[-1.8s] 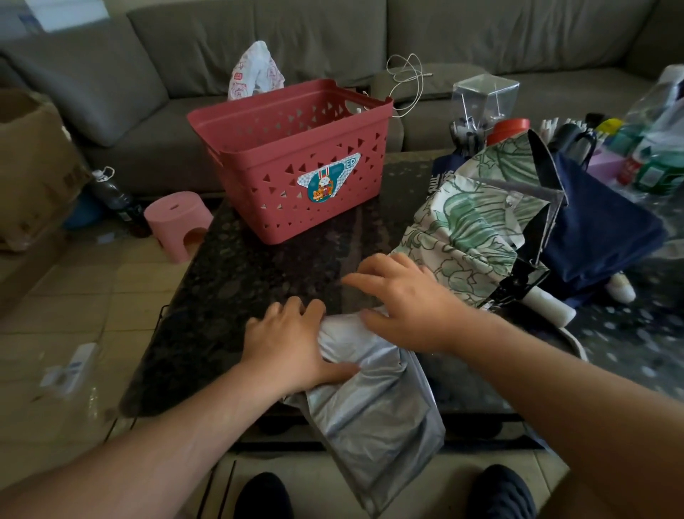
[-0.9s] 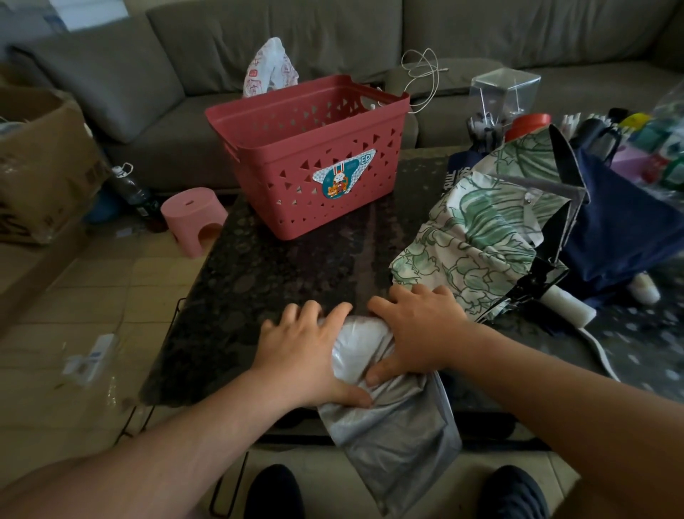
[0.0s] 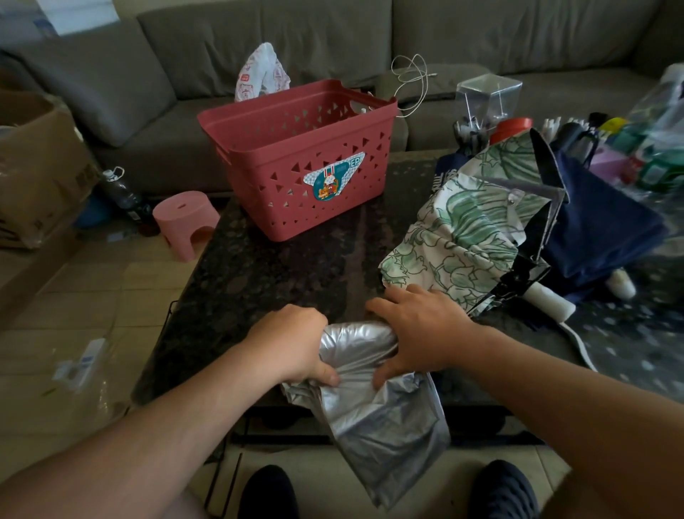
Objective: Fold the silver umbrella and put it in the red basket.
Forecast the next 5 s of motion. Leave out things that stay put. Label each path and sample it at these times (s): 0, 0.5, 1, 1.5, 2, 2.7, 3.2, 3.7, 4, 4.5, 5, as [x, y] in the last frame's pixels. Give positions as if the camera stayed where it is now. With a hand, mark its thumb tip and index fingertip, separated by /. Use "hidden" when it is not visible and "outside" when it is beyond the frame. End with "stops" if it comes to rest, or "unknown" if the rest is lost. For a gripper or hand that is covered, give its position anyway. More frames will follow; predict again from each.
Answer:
silver folding umbrella: [361, 377] [361, 346] [361, 315] [355, 304] [351, 302] [344, 310] [347, 314] [347, 304] [349, 299] [346, 296] [348, 289]
left hand: [341, 381]/[316, 347] [338, 347]/[317, 314] [366, 310]/[352, 239] [326, 282]/[323, 274] [321, 306]/[326, 283] [310, 305]/[326, 278] [343, 316]/[323, 278] [331, 318]/[319, 286] [330, 295]/[324, 273] [325, 308]/[315, 284] [323, 304]/[317, 281]
right hand: [369, 385]/[368, 308] [366, 347]/[394, 292] [393, 310]/[391, 264] [387, 326]/[371, 271] [370, 291]/[371, 265] [361, 310]/[378, 293] [358, 321]/[379, 306] [372, 302]/[380, 282] [373, 307]/[395, 296] [369, 297]/[379, 279] [369, 297]/[377, 273]

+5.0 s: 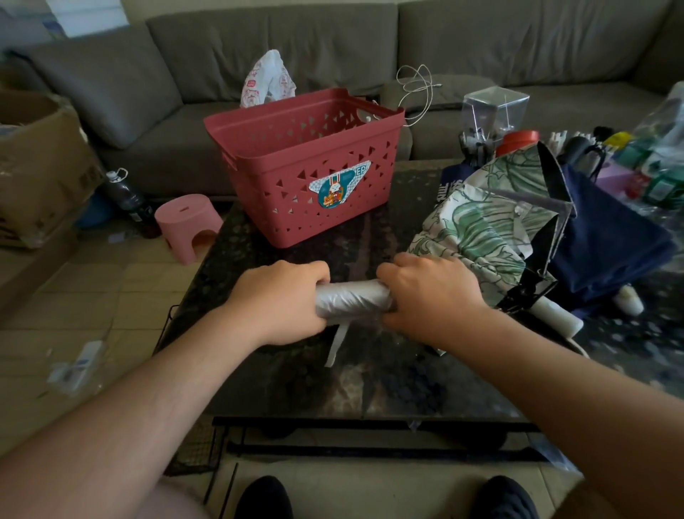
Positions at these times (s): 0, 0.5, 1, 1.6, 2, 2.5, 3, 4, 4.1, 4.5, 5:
silver folding umbrella: [353, 300] [356, 308] [353, 317] [349, 336] [358, 322] [365, 315] [345, 318] [358, 289] [361, 275] [368, 247] [367, 247]
left hand: [326, 314]/[321, 291] [336, 309]/[319, 299] [337, 334]/[326, 315] [323, 361]/[334, 341] [359, 343]/[346, 300] [371, 337]/[353, 304] [352, 343]/[347, 330] [355, 310]/[352, 237] [359, 290]/[318, 198] [357, 263]/[351, 262] [358, 250]/[355, 268]
right hand: [374, 309]/[383, 284] [364, 324]/[388, 299] [368, 319]/[379, 304] [370, 348]/[367, 317] [377, 337]/[368, 317] [369, 325]/[360, 277] [351, 331]/[359, 302] [368, 313]/[386, 294] [371, 299]/[390, 286] [379, 276]/[399, 276] [378, 275]/[398, 257]

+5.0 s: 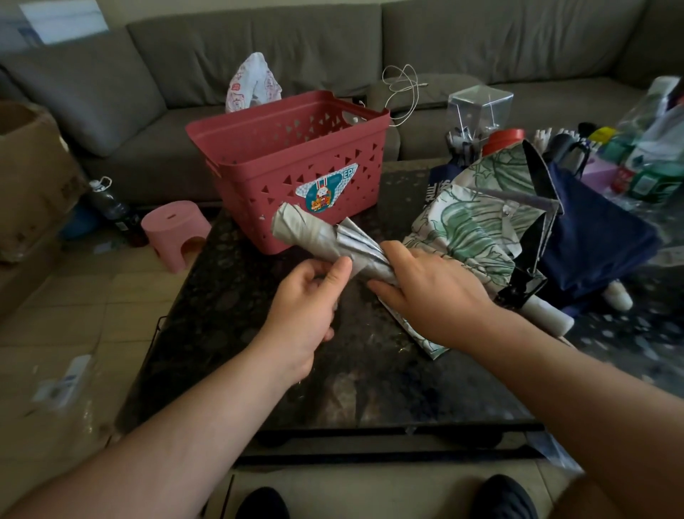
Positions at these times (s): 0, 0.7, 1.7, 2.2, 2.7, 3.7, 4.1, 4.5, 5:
silver folding umbrella: [355, 254] [364, 243] [318, 301] [301, 339] [349, 303] [356, 303] [354, 295] [351, 286] [356, 283]
left hand: [346, 257]/[344, 274] [369, 295]/[377, 303] unknown
right hand: [367, 282]/[387, 262] [375, 272]/[403, 263] [354, 289]/[353, 320] [340, 327]/[346, 343] [354, 316]/[369, 301] [364, 287]/[345, 294] [357, 272]/[349, 306] [360, 266]/[347, 296] [356, 267]/[339, 281]

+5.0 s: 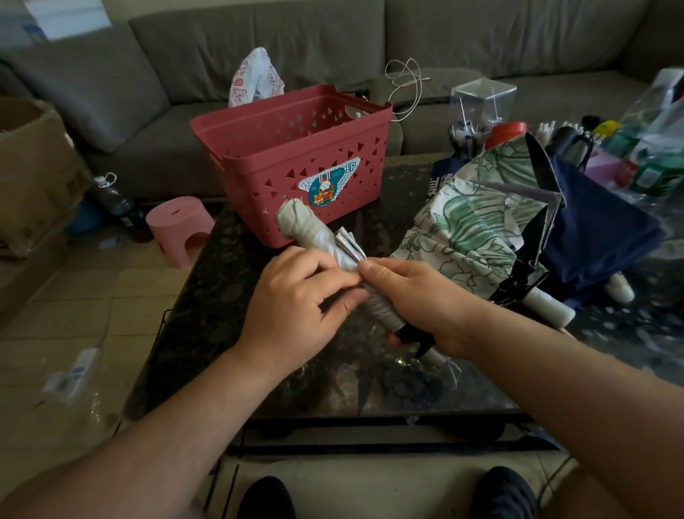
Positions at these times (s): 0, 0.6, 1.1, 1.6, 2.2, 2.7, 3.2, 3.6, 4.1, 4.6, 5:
silver folding umbrella: [358, 274] [330, 258] [291, 250] [304, 238] [328, 225] [343, 249] [354, 241] [355, 245] [354, 251] stops
left hand: [359, 283]/[351, 272] [329, 218]/[325, 220] [288, 195]/[282, 205] [297, 188]/[285, 191] [308, 186]/[310, 178] [334, 212]/[311, 191] [330, 228]/[326, 235] [333, 235]/[329, 238] [322, 226]/[322, 226] [333, 231]/[324, 226] [323, 227]/[316, 224]
right hand: [359, 257]/[342, 271] [319, 289]/[328, 290] [352, 258]/[330, 285] [373, 238]/[352, 252] [347, 241]/[346, 269] [343, 277]/[355, 244] [353, 271]/[368, 245] [346, 288]/[368, 236] [352, 290]/[357, 265] [343, 292]/[348, 263] [354, 298]/[347, 275]

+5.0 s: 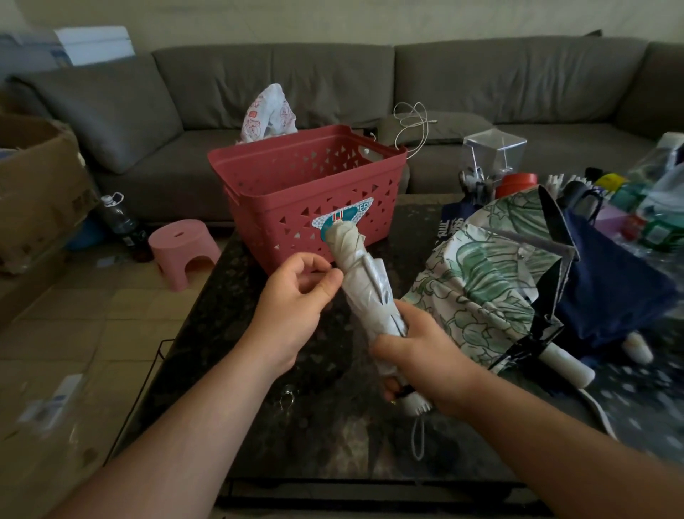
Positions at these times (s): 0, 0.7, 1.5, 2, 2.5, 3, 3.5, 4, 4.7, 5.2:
silver folding umbrella: [374, 304] [365, 292] [360, 299] [369, 288] [365, 287] [385, 262] [376, 263] [377, 267] [381, 264] [387, 266]
left hand: [340, 273]/[333, 269] [339, 280]/[342, 287] [326, 270]/[326, 270] [353, 272]/[358, 284] [343, 272]/[364, 273] [379, 290]/[386, 299] [369, 287]/[387, 297] [374, 291]/[376, 291] [387, 288]/[382, 305] [385, 291]/[394, 311]
right hand: [372, 352]/[363, 324] [352, 324]/[358, 312] [358, 368]/[351, 322] [360, 364]/[351, 303] [372, 354]/[353, 311] [367, 331]/[375, 273] [361, 316]/[365, 282] [382, 289]/[364, 285] [388, 301]/[370, 274] [409, 266]/[371, 294]

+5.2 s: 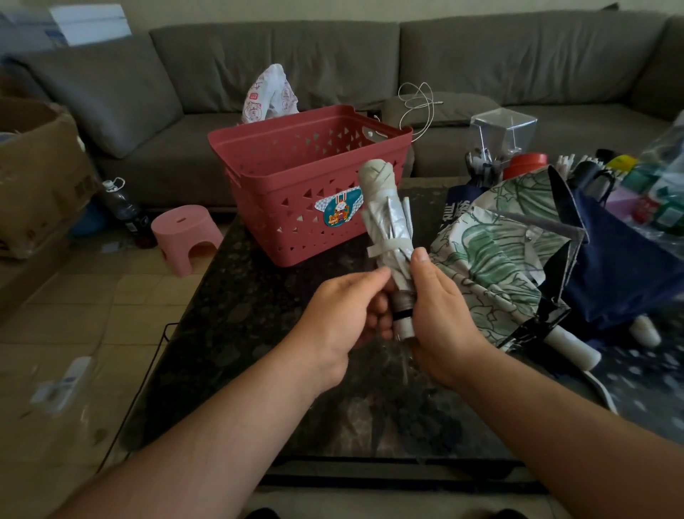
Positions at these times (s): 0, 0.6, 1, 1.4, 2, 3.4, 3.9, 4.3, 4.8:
silver folding umbrella: [391, 246] [383, 275] [376, 289] [378, 293] [385, 264] [369, 278] [384, 266] [380, 269] [377, 272]
left hand: [389, 272]/[398, 292] [385, 282]/[393, 277] [385, 294]/[391, 284] [385, 293]/[382, 297] [356, 266]/[357, 274] [341, 248]/[345, 259] [359, 262]/[366, 271] [372, 266]/[369, 273] [356, 267]/[368, 274]
right hand: [414, 246]/[375, 276] [424, 243]/[366, 289] [410, 245]/[371, 311] [404, 249]/[371, 311] [385, 289]/[375, 288] [359, 343]/[365, 317] [374, 331]/[364, 309] [373, 329]/[377, 310] [377, 332]/[381, 323]

